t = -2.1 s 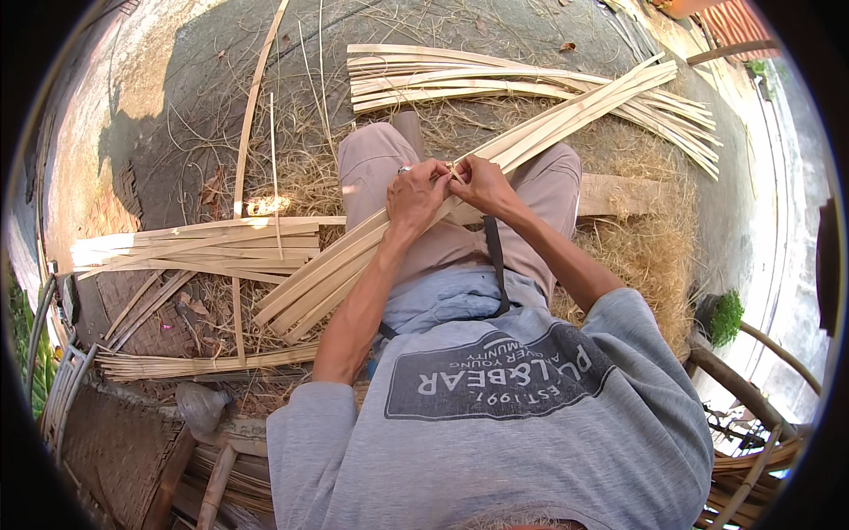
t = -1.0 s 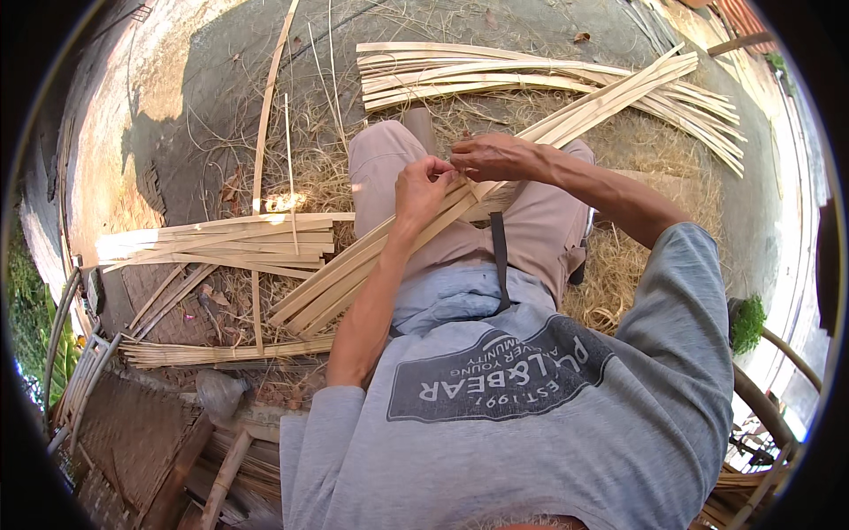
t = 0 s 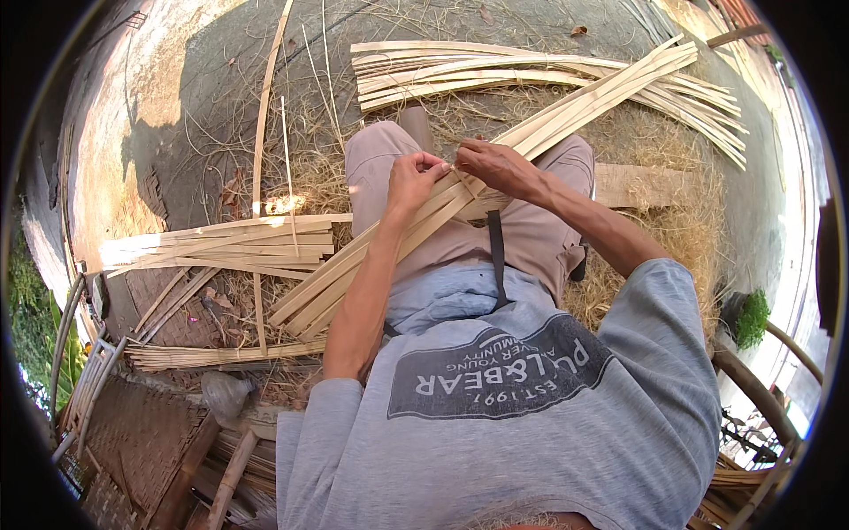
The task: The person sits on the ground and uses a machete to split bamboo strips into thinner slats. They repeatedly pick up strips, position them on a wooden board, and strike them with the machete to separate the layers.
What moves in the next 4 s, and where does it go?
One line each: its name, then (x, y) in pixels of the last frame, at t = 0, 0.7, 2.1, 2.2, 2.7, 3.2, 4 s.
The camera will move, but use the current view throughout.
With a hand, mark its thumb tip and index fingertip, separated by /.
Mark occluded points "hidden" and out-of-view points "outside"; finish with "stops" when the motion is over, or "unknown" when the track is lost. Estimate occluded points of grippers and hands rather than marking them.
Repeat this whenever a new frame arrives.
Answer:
tied bundle of bamboo slats: (467, 185) (460, 180) (518, 90) (516, 82) (473, 54) (520, 69) (572, 69)
left hand: (445, 169)/(440, 168) (438, 161)/(436, 161) (352, 301)/(314, 265) (353, 317)/(315, 282) (360, 319)/(327, 297) (353, 287)/(325, 260) (467, 115)/(463, 73)
right hand: (465, 170)/(466, 163) (464, 168)/(453, 157) (482, 109)/(468, 107) (469, 106)/(455, 105) (434, 96)/(426, 100) (490, 85)/(480, 86) (618, 125)/(603, 123)

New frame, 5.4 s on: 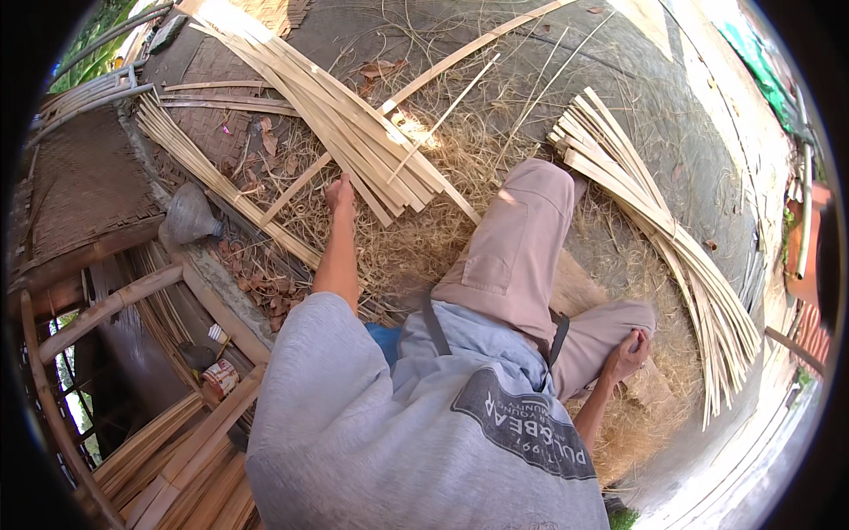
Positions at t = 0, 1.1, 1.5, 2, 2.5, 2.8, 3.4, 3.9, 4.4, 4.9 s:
bunch of loose bamboo slats: (325, 106) (340, 108) (322, 103) (285, 93) (295, 87) (299, 82) (405, 121) (438, 141) (430, 154) (463, 178)
left hand: (348, 171)/(345, 178) (346, 158)/(372, 148) (319, 156)/(351, 141) (313, 142)/(337, 133) (331, 118)/(351, 114) (358, 127)/(371, 125) (460, 182)/(505, 179) (484, 185)/(500, 184) (488, 217)/(481, 222) (395, 149)/(387, 145)
right hand: (636, 333)/(639, 330) (639, 335)/(641, 334) (636, 302)/(643, 298) (437, 211)/(429, 221) (450, 206)/(446, 219) (457, 197)/(441, 225) (504, 210)/(512, 220) (492, 237)/(516, 181) (499, 254)/(517, 206) (542, 315)/(565, 268)

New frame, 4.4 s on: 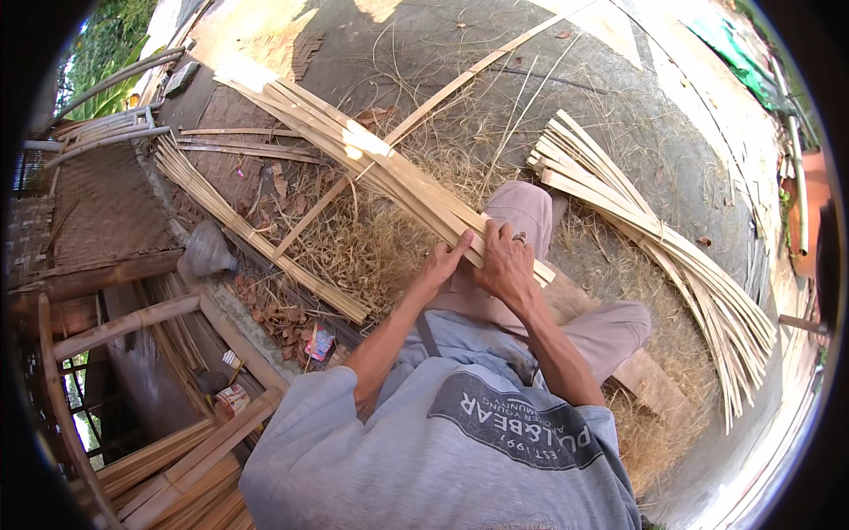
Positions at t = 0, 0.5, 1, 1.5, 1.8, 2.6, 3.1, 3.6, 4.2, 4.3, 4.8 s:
bunch of loose bamboo slats: (391, 172) (419, 194) (425, 200) (419, 199) (414, 192) (405, 186) (488, 205) (477, 223) (462, 250) (477, 242) (547, 302)
short thin bamboo sliver: (372, 125) (372, 125) (372, 125) (442, 159) (489, 52) (262, 196) stops
left hand: (469, 236)/(468, 245) (385, 184)/(379, 182) (410, 162)/(404, 170) (438, 159)/(421, 162) (468, 116)/(468, 120) (340, 160)/(371, 157) (459, 164)/(464, 162) (470, 194)/(485, 196) (330, 180)/(365, 159) (340, 165)/(378, 138) (381, 177)/(397, 169)
right hand: (483, 269)/(495, 224) (531, 323)/(546, 275) (528, 322)/(544, 274) (529, 320)/(546, 271) (527, 322)/(547, 274) (536, 323)/(534, 274) (620, 339)/(637, 291) (549, 309)/(585, 255) (547, 360)/(565, 324) (562, 356)/(580, 321) (573, 349)/(600, 315)

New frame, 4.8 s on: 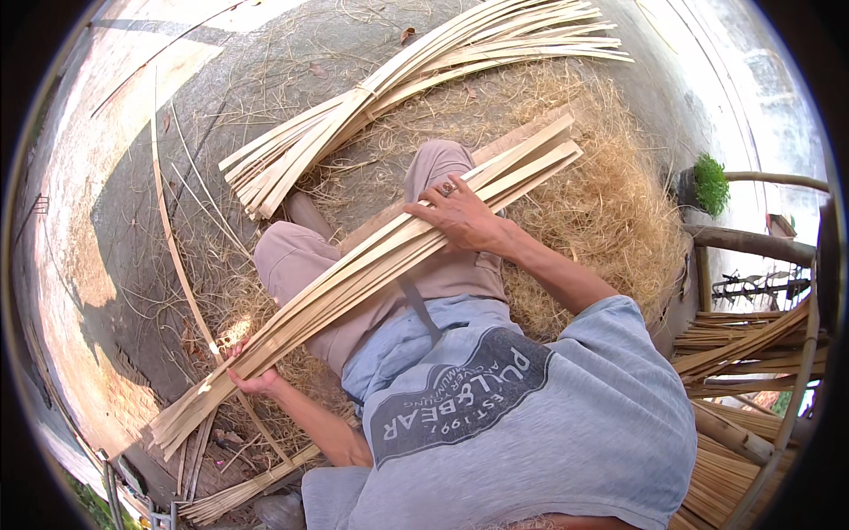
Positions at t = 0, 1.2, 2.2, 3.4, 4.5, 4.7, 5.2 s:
right hand: (436, 246)/(408, 206) (559, 94)/(564, 102) (477, 192)/(473, 201) (521, 174)/(525, 173) (518, 171)/(525, 168) (511, 169)/(519, 172) (481, 184)/(482, 191)

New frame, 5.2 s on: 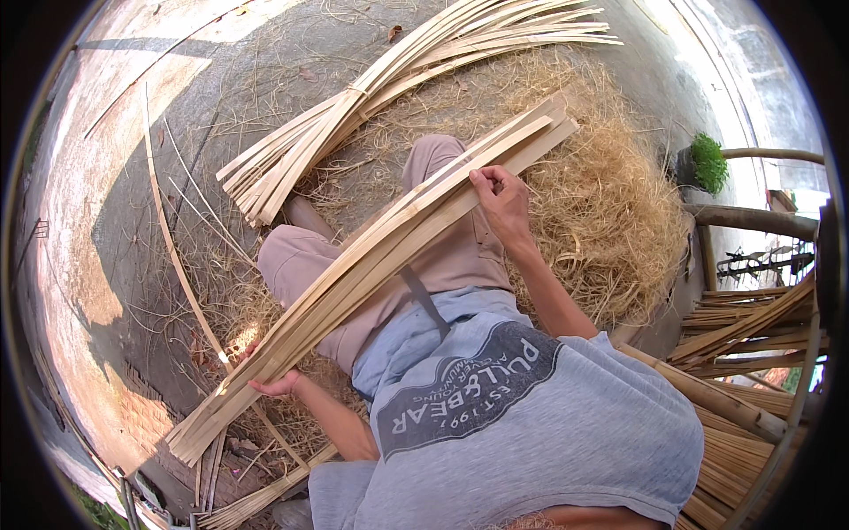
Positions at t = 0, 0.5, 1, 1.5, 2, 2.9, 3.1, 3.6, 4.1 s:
bunch of loose bamboo slats: (378, 252) (375, 253) (367, 261) (295, 248) (327, 235) (339, 208) (338, 207) (356, 232) (333, 254)
left hand: (249, 382)/(241, 354) (249, 383)/(238, 359) (252, 383)/(241, 359) (216, 334)/(213, 323) (383, 178)/(410, 156) (287, 344)/(292, 334) (281, 386)/(281, 396) (244, 308)/(241, 304) (222, 417)/(223, 389)
right hand: (479, 175)/(480, 182) (475, 160)/(483, 155) (452, 165)/(462, 165) (358, 334)/(358, 323) (304, 226)/(290, 228) (392, 131)/(367, 140) (401, 132)/(376, 141) (428, 150)/(404, 155) (435, 157)/(412, 162)

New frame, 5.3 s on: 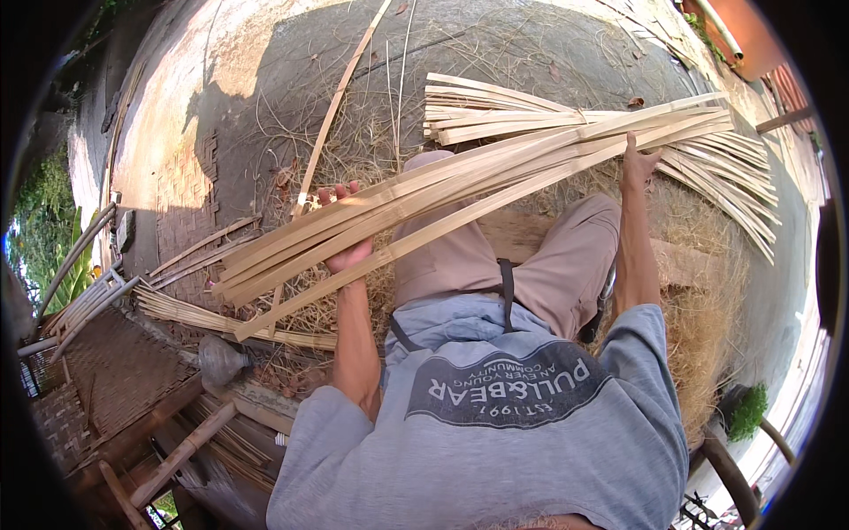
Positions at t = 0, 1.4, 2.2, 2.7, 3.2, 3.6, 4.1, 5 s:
bunch of loose bamboo slats: (471, 179) (462, 207) (460, 210) (459, 211) (464, 210) (461, 207) (456, 203) (506, 194)
left hand: (308, 224)/(318, 196) (338, 247)/(350, 220) (314, 321)/(322, 298) (352, 310)/(362, 315) (384, 273)/(383, 275) (376, 255)/(371, 244) (374, 251)/(370, 241) (377, 255)/(359, 254)
right hand: (628, 129)/(644, 137) (464, 198)/(467, 195) (467, 197)/(472, 192) (482, 198)/(484, 188) (498, 164)/(502, 163) (451, 213)/(459, 204) (467, 211)/(475, 211) (555, 168)/(527, 161)

